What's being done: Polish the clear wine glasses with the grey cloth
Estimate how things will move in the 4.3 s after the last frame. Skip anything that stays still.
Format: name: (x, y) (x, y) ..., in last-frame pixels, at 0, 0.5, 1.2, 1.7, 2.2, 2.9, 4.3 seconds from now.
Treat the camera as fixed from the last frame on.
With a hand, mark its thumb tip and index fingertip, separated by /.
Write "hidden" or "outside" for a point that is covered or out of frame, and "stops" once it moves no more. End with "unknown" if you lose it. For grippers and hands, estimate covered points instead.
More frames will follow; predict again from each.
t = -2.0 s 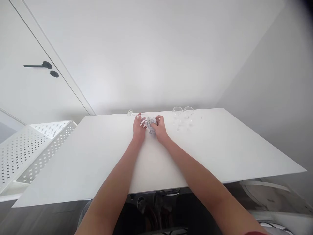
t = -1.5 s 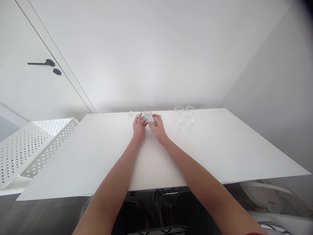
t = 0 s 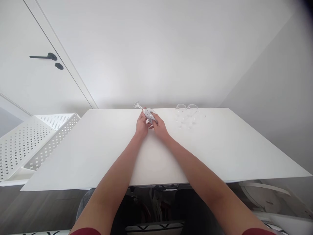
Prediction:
grey cloth: (149, 116) (151, 117) (150, 118) (152, 117) (153, 116) (154, 117) (163, 121)
left hand: (144, 110)/(147, 108) (144, 111)/(149, 109) (144, 111)/(147, 110) (150, 113)/(151, 112) stops
right hand: (152, 120)/(148, 113) (153, 119)/(150, 116) (152, 119)/(148, 117) (153, 119)/(150, 116) (153, 120)/(151, 114) (155, 119)/(151, 115) (166, 111)/(166, 118)

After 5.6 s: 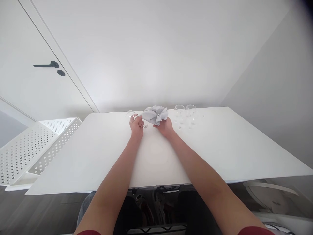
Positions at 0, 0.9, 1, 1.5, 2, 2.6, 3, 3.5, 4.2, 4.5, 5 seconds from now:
grey cloth: (156, 115) (154, 115) (154, 115) (158, 118) (158, 116) (160, 120) (156, 121) (157, 122) (154, 123) (159, 127) (152, 122)
clear wine glass: (138, 119) (147, 117) (150, 118) (155, 120) (155, 120) (157, 123) (157, 119) (157, 118) (157, 118) (157, 120) (152, 118)
left hand: (142, 116)/(136, 116) (152, 119)/(147, 116) (153, 118)/(150, 115) (153, 117)/(156, 121) (158, 120)/(153, 122) (158, 122)/(157, 125) (160, 125)/(154, 125) (159, 123)/(155, 125) (157, 121)/(152, 124) (162, 130)/(154, 128) (152, 118)/(150, 120)
right hand: (161, 114)/(159, 114) (164, 111)/(155, 112) (160, 113)/(154, 111) (159, 115)/(157, 114) (161, 113)/(157, 113) (160, 113)/(160, 115) (154, 117)/(158, 113) (158, 115)/(159, 113) (155, 116)/(157, 111) (160, 114)/(159, 117) (154, 114)/(153, 113)

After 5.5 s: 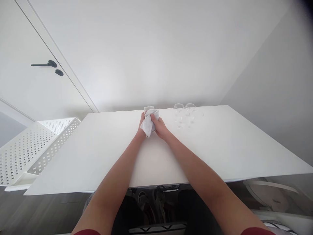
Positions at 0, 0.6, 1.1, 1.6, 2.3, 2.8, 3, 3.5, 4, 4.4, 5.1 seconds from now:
grey cloth: (149, 122) (151, 120) (151, 122) (150, 123) (149, 127) (149, 127) (148, 123) (154, 121) (156, 120) (159, 118) (157, 121)
clear wine glass: (149, 115) (143, 116) (145, 115) (146, 117) (144, 116) (144, 116) (143, 116) (139, 114) (143, 115) stops
left hand: (152, 115)/(149, 112) (141, 111)/(146, 112) (143, 112)/(147, 110) (148, 114)/(149, 112) (140, 112)/(146, 110) (140, 112)/(146, 111) (143, 113)/(145, 112) (140, 113)/(138, 109) (142, 112)/(143, 110) (139, 112)/(139, 109) (141, 112)/(143, 109)
right hand: (151, 114)/(146, 115) (153, 115)/(154, 120) (152, 115)/(150, 120) (146, 124)/(148, 121) (148, 121)/(146, 124) (146, 122)/(146, 126) (147, 122)/(148, 124) (158, 114)/(154, 115) (154, 113)/(155, 117) (164, 110)/(158, 113) (156, 113)/(155, 116)

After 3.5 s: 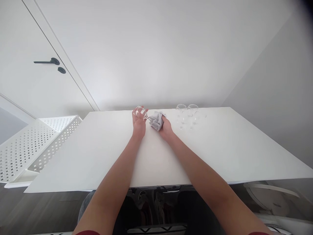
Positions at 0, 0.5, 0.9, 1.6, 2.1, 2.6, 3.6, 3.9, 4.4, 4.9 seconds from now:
grey cloth: (156, 121) (158, 120) (161, 118) (160, 122) (161, 121) (156, 122) (157, 124) (151, 122) (156, 120) (151, 127)
clear wine glass: (141, 114) (146, 115) (144, 113) (146, 114) (149, 114) (143, 117) (144, 120) (150, 121) (151, 120) (148, 117)
left hand: (143, 113)/(141, 108) (144, 112)/(146, 110) (142, 112)/(141, 109) (144, 112)/(146, 109) (147, 112)/(150, 109) (144, 114)/(145, 113) (138, 111)/(144, 115) (148, 112)/(155, 118) (148, 113)/(150, 113) (151, 115)/(147, 110)
right hand: (161, 114)/(157, 115) (157, 113)/(158, 118) (167, 110)/(160, 113) (158, 113)/(157, 116) (159, 117)/(160, 119) (154, 119)/(154, 122) (156, 115)/(154, 122) (150, 120)/(149, 111) (157, 120)/(152, 113) (149, 130)/(149, 129)

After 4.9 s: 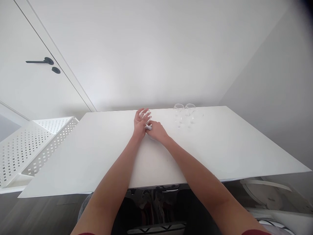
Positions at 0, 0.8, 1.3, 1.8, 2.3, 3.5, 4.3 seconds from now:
grey cloth: (149, 127) (176, 141) (198, 145) (197, 138) (181, 147) (166, 133) (167, 133)
clear wine glass: (145, 117) (175, 131) (194, 127) stops
left hand: (148, 114)/(145, 109) (139, 111)/(147, 115) (156, 122)/(147, 127) (157, 123)/(147, 127) (157, 122)/(147, 126) (163, 136)/(150, 139) (164, 137)/(150, 140)
right hand: (147, 130)/(147, 129) (171, 142)/(173, 142) (193, 138)/(194, 142) (194, 136)/(195, 135) (180, 149)/(181, 148) (161, 129)/(166, 130) (162, 128)/(167, 130)

